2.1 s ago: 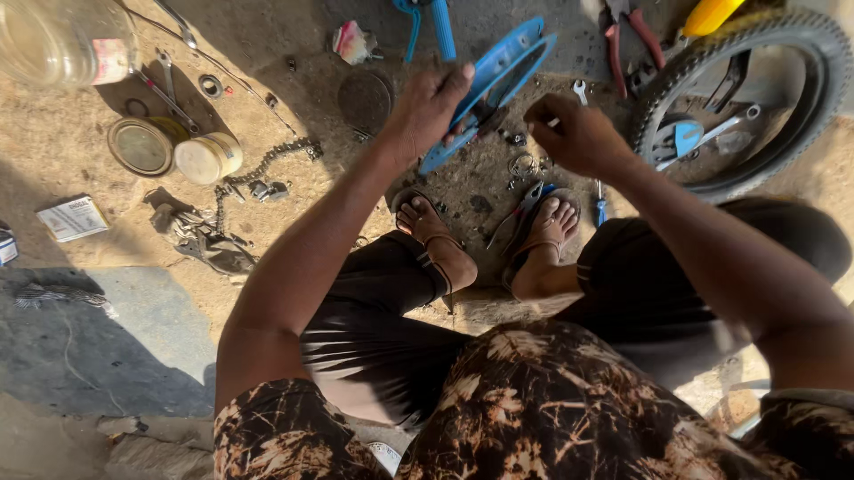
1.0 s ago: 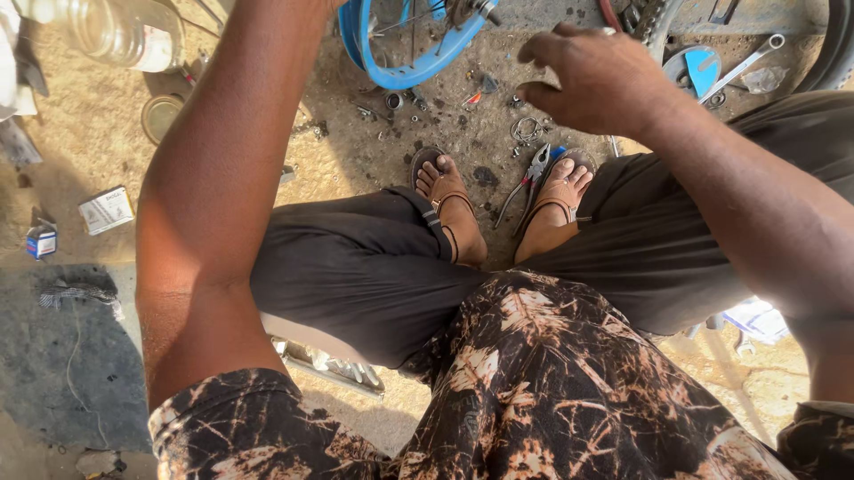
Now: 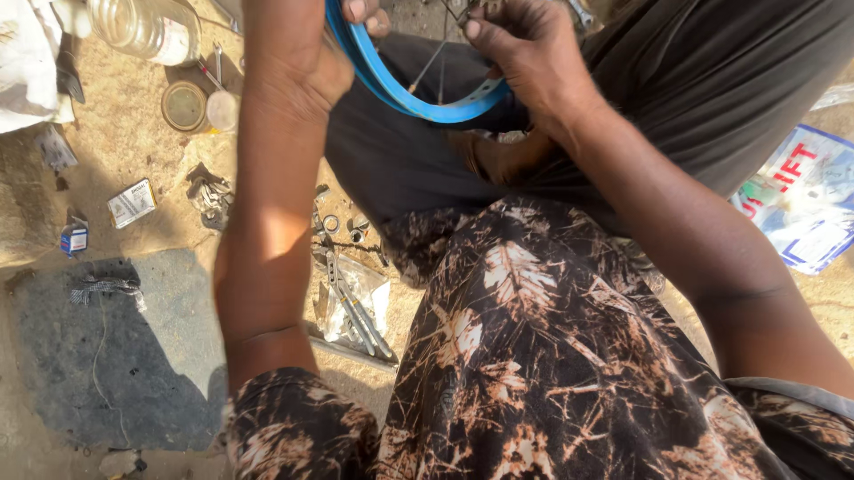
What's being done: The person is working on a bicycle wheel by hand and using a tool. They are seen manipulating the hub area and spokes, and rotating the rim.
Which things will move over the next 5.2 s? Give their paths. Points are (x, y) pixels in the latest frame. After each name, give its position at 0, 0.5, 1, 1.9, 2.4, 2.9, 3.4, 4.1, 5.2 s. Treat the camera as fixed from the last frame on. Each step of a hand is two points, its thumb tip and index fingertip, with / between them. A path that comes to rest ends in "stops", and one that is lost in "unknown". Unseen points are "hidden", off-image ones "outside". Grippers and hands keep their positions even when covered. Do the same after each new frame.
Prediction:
small blue spoked bicycle wheel: (427, 20) (474, 44) outside outside (470, 22) (472, 33) (469, 27) (408, 56) (334, 84)
left hand: outside (377, 42)/(407, 35) unknown
right hand: (471, 28)/(469, 29) (497, 73)/(500, 66) outside outside outside (495, 64)/(507, 65) (508, 42)/(527, 11) (457, 20)/(461, 12) (346, 92)/(342, 59)

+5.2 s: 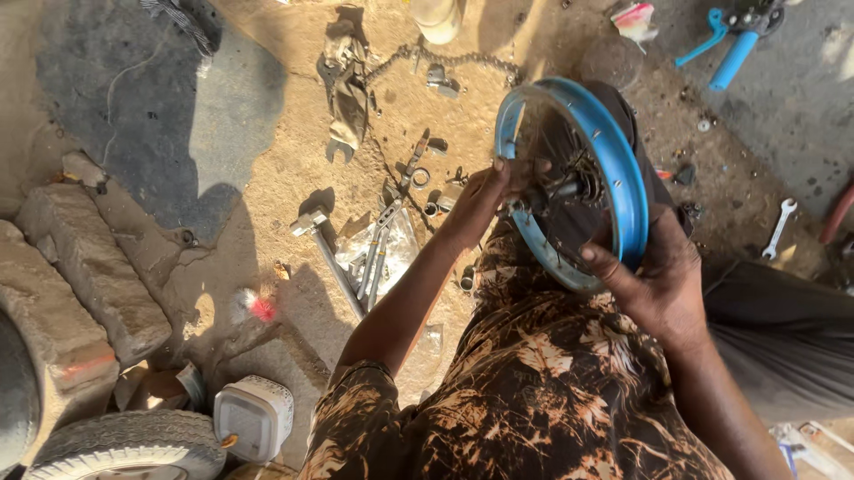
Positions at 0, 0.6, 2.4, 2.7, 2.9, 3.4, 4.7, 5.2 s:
small blue spoked bicycle wheel: (571, 184) (530, 207) (342, 85) (291, 30) (296, 57) (331, 99) stops
small cream plastic jar with lid: (438, 19) (438, 19) hidden (434, 27) (439, 0) outside outside outside
left hand: (501, 162)/(541, 168) (525, 168)/(516, 167) (255, 73)/(235, 50) (265, 64)/(238, 33) (281, 78)/(246, 63) (284, 119)/(291, 124) outside outside
right hand: (589, 255)/(613, 219) (538, 322)/(545, 238) unknown

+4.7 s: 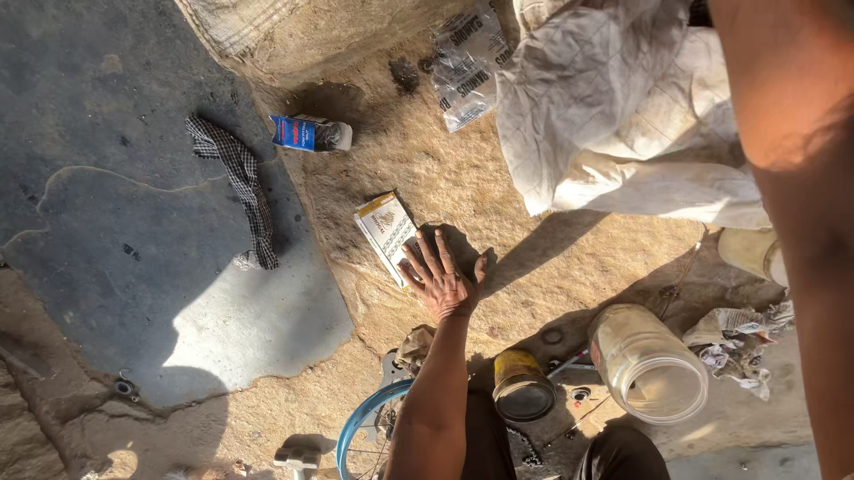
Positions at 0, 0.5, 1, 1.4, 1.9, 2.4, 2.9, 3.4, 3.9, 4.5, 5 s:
small blue spoked bicycle wheel: (394, 440) (394, 440) (394, 440) (394, 440) (390, 470) outside outside outside outside outside outside
left hand: (482, 256)/(435, 230) (474, 257)/(433, 230) (473, 259)/(433, 232) (476, 275)/(432, 247) outside/(337, 461) outside outside outside outside outside outside

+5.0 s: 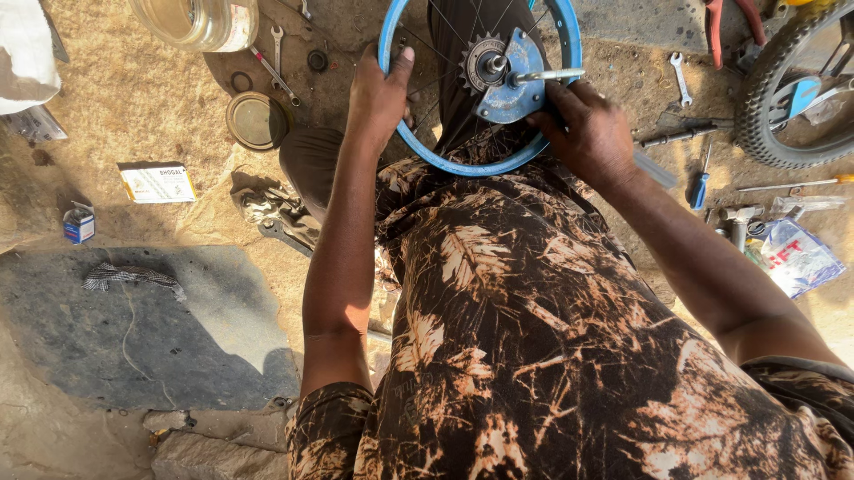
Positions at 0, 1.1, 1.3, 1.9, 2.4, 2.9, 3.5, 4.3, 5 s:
left hand: (409, 52)/(395, 54) (525, 104)/(503, 26) (525, 100)/(503, 22) (529, 104)/(470, 6) (484, 59)/(472, 9) (490, 66)/(477, 15) (515, 99)/(483, 21) (518, 107)/(483, 29) (438, 100)/(361, 89)
right hand: (533, 115)/(547, 86) (522, 112)/(550, 60) (538, 120)/(564, 87) (576, 131)/(590, 122) (569, 129)/(585, 121) (552, 140)/(564, 133) (551, 130)/(561, 115) (532, 41)/(551, 40) (554, 118)/(558, 96)

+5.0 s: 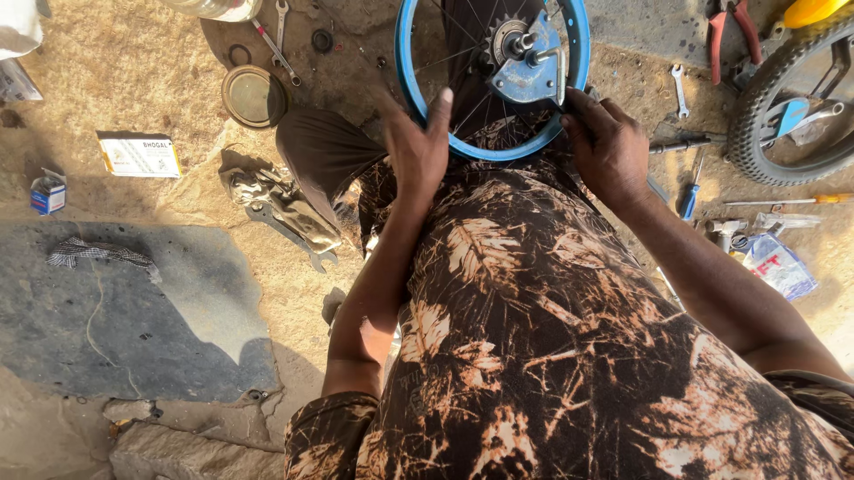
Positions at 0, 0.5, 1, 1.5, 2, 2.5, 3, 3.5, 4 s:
left hand: (451, 89)/(372, 72) (435, 101)/(389, 70) (437, 112)/(392, 76) (434, 110)/(392, 74) (437, 108)/(393, 69) (525, 74)/outside (528, 84)/(492, 10) (530, 88)/(490, 11) (534, 91)/(494, 12)
right hand: (564, 116)/(570, 95) (564, 123)/(567, 96) (565, 135)/(569, 110) (555, 133)/(561, 102) (555, 127)/(560, 98) (547, 130)/(551, 96) (510, 104)/(518, 91) (526, 139)/(544, 128) (525, 24)/(559, 43)

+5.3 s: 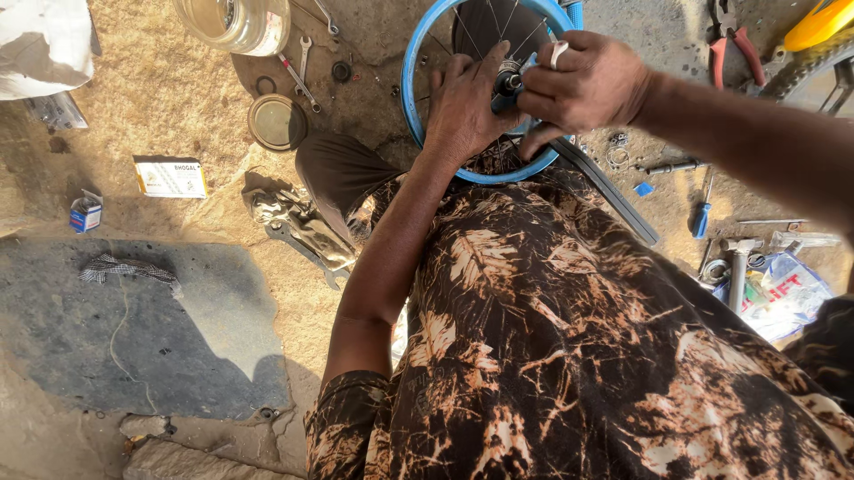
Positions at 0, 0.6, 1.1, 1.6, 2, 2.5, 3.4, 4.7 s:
small blue spoked bicycle wheel: (491, 84) (493, 88) (500, 73) (537, 46) (580, 51) (562, 73) (507, 45) (523, 45)
blue freewheel remover with long handle: (547, 127) (529, 91) (534, 98) (588, 79) (613, 88) (588, 112) (548, 71) (554, 67)
left hand: (530, 124)/(499, 45) (520, 114)/(501, 44) (508, 174)/(489, 100) (576, 137)/(567, 141) (600, 159)/(590, 160) (551, 162)/(535, 168) (553, 194)/(562, 129) outside
right hand: (531, 148)/(549, 88) (501, 106)/(542, 92) (581, 155)/(607, 160) (627, 152)/(637, 165) (632, 170)/(639, 189) (619, 148)/(625, 156) (580, 118)/(597, 120) (592, 108)/(618, 112)

